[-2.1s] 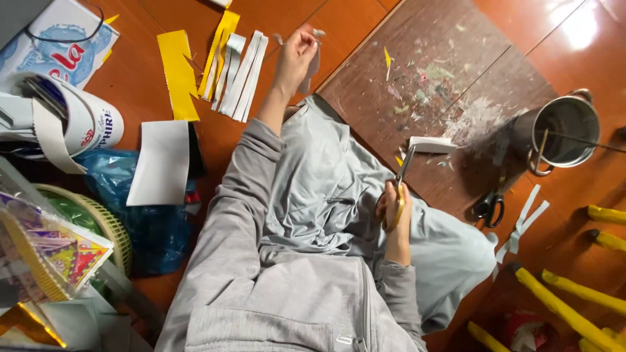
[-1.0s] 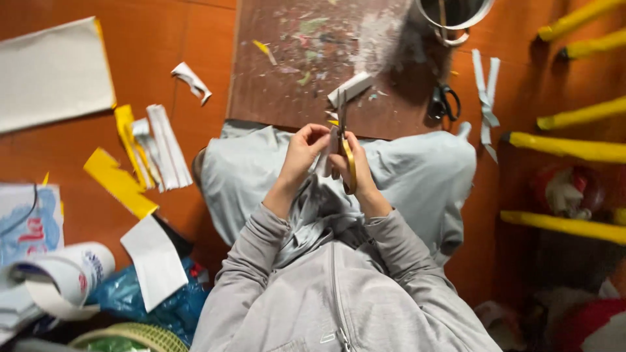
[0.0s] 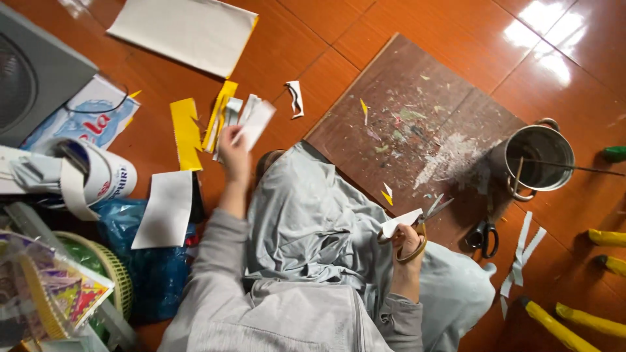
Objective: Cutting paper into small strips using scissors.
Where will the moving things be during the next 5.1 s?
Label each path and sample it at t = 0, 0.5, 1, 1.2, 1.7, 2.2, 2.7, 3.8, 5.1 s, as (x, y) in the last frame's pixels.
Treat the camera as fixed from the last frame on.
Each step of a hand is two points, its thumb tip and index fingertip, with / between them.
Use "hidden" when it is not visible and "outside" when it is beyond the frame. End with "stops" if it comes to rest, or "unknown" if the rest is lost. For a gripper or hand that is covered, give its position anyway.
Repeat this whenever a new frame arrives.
yellow-handled scissors: (419, 227) (391, 207) (345, 239) (318, 255) (293, 247) (302, 255) (389, 229) (384, 222) (378, 224)
tapered white paper strip: (401, 223) (369, 212) (289, 156) (287, 168) (254, 156) (344, 157) (345, 183) (379, 196) (379, 196)
folded white paper piece: (254, 124) (242, 215) stops
left hand: (243, 136)/(241, 129) (299, 179)/(300, 174) (293, 151)/(289, 155) (290, 167)/(285, 165) (256, 153)/(249, 154) (335, 161)/(336, 156) (336, 183)/(334, 180) (384, 192)/(382, 195) (385, 192)/(383, 194)
right hand: (404, 224)/(404, 225) (370, 217)/(380, 201) (349, 228)/(345, 221) (316, 254)/(316, 238) (300, 254)/(298, 242) (305, 268)/(300, 253) (380, 234)/(392, 221) (374, 219)/(373, 216) (366, 229)/(370, 218)

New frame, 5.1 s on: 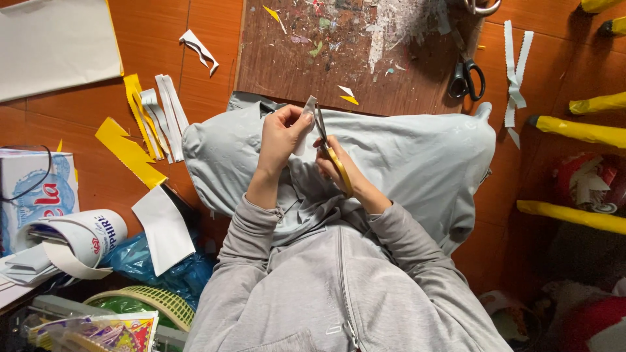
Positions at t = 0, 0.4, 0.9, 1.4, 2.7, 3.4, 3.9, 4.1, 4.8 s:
yellow-handled scissors: (327, 148) (331, 145) (326, 148) (325, 147) (353, 122) (353, 120) (359, 119) (357, 117) (347, 116)
tapered white paper strip: (306, 122) (309, 124) (310, 123) (310, 124) (327, 137) (333, 139) (328, 134) (316, 133) (318, 140)
left hand: (309, 114)/(309, 117) (311, 120)/(309, 126) (312, 124)/(309, 128) (312, 124)/(309, 129) (327, 137)/(330, 134) (330, 138)/(328, 135) (322, 119)/(328, 115) (316, 120)/(319, 113) (319, 126)/(323, 122)
right hand: (318, 161)/(316, 147) (322, 156)/(320, 143) (319, 157)/(318, 146) (322, 160)/(318, 149) (334, 140)/(334, 121) (337, 134)/(341, 116) (338, 127)/(345, 110) (336, 127)/(343, 109) (328, 132)/(336, 109)

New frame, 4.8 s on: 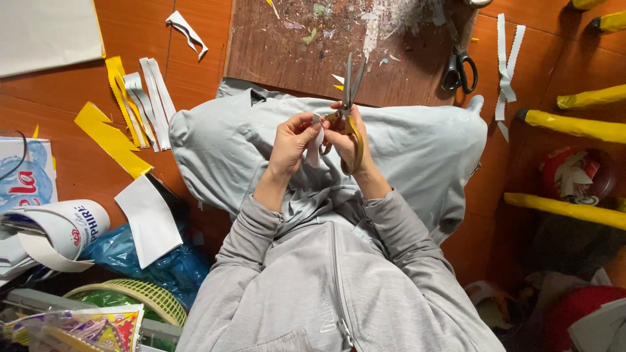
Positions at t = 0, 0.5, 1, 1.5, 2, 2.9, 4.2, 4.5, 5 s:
yellow-handled scissors: (345, 114) (343, 115) (348, 115) (351, 118) (346, 118) (322, 142) (320, 142) stops
tapered white paper strip: (315, 138) (310, 133) (318, 141) (308, 133) (319, 133) (297, 113) (303, 114) (293, 111) (295, 117)
left hand: (316, 124)/(321, 119) (309, 118)/(308, 111) (320, 126)/(323, 122) (304, 115)/(306, 112) (320, 127)/(319, 112) (301, 109)/(295, 98) (305, 112)/(303, 108) (293, 105)/(294, 109) (298, 113)/(296, 116)
right hand: (326, 131)/(333, 106) (327, 132)/(335, 109) (326, 129)/(337, 105) (333, 133)/(338, 109) (327, 127)/(339, 103) (313, 150)/(313, 135) (316, 152)/(315, 145) (307, 151)/(306, 143) (308, 152)/(307, 143)

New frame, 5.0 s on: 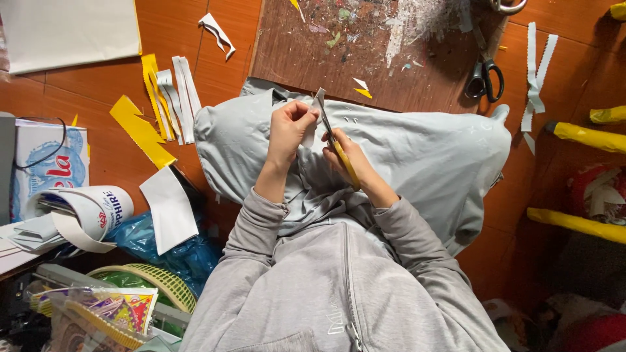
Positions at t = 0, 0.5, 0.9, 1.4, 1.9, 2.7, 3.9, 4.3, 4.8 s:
yellow-handled scissors: (334, 143) (333, 140) (337, 139) (341, 143) (365, 116) (338, 141) stops
tapered white paper strip: (314, 115) (314, 111) (321, 110) (324, 122) (335, 127) (325, 108) stops
left hand: (316, 112)/(314, 115) (316, 109)/(315, 111) (319, 111)/(318, 113) (318, 105)/(319, 104) (337, 122)/(341, 115) (323, 107)/(320, 97) (320, 107)/(321, 106) (321, 108)/(320, 111) (323, 111)/(321, 114)
right hand: (324, 151)/(324, 141) (323, 149)/(325, 139) (328, 152)/(327, 146) (327, 151)/(327, 138) (344, 126)/(349, 109) (327, 148)/(327, 138) (328, 147)/(330, 140) (326, 148)/(325, 138) (328, 150)/(329, 145)

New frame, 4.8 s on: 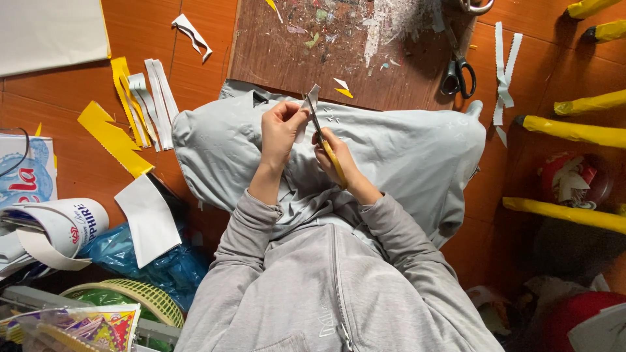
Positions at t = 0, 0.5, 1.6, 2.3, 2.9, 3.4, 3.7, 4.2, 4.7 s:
yellow-handled scissors: (322, 139) (321, 138) (353, 107) (342, 115) (323, 139) stops
tapered white paper strip: (307, 108) (306, 108) (328, 114) (322, 106) (305, 79) (315, 82) (315, 82) (307, 77) (317, 83)
left hand: (306, 110)/(305, 113) (302, 108)/(303, 109) (326, 112)/(326, 107) (320, 106)/(317, 95) (305, 102)/(304, 107) (311, 106)/(311, 106) (310, 107)/(311, 107) (304, 101)/(304, 104) (310, 106)/(308, 109)
right hand: (314, 150)/(314, 144) (318, 152)/(315, 144) (333, 116)/(342, 96) (325, 127)/(332, 109) (315, 148)/(311, 135) (317, 148)/(316, 139) (319, 148)/(319, 139) (313, 150)/(314, 140) (314, 149)/(313, 141)

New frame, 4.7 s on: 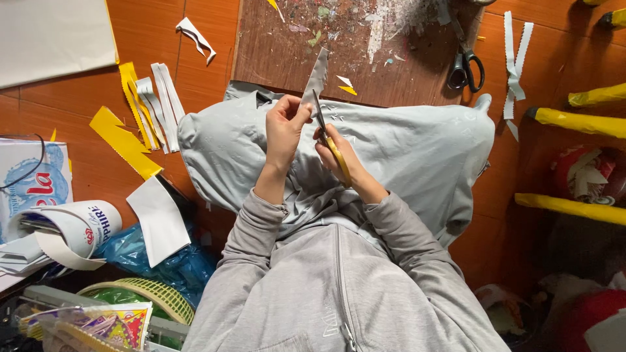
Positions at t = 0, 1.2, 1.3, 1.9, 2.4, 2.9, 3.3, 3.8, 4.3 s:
tapered white paper strip: (316, 80) (309, 75) (304, 73) (313, 77) (307, 71) (315, 76) (320, 76) (312, 73) (311, 72)
right hand: (315, 147)/(314, 139) (316, 141)/(319, 128) (318, 141)/(320, 129) (319, 142)/(320, 132) (315, 144)/(314, 132) (315, 144)/(314, 137) (321, 142)/(321, 136) (317, 139)/(320, 127) (320, 136)/(321, 128)

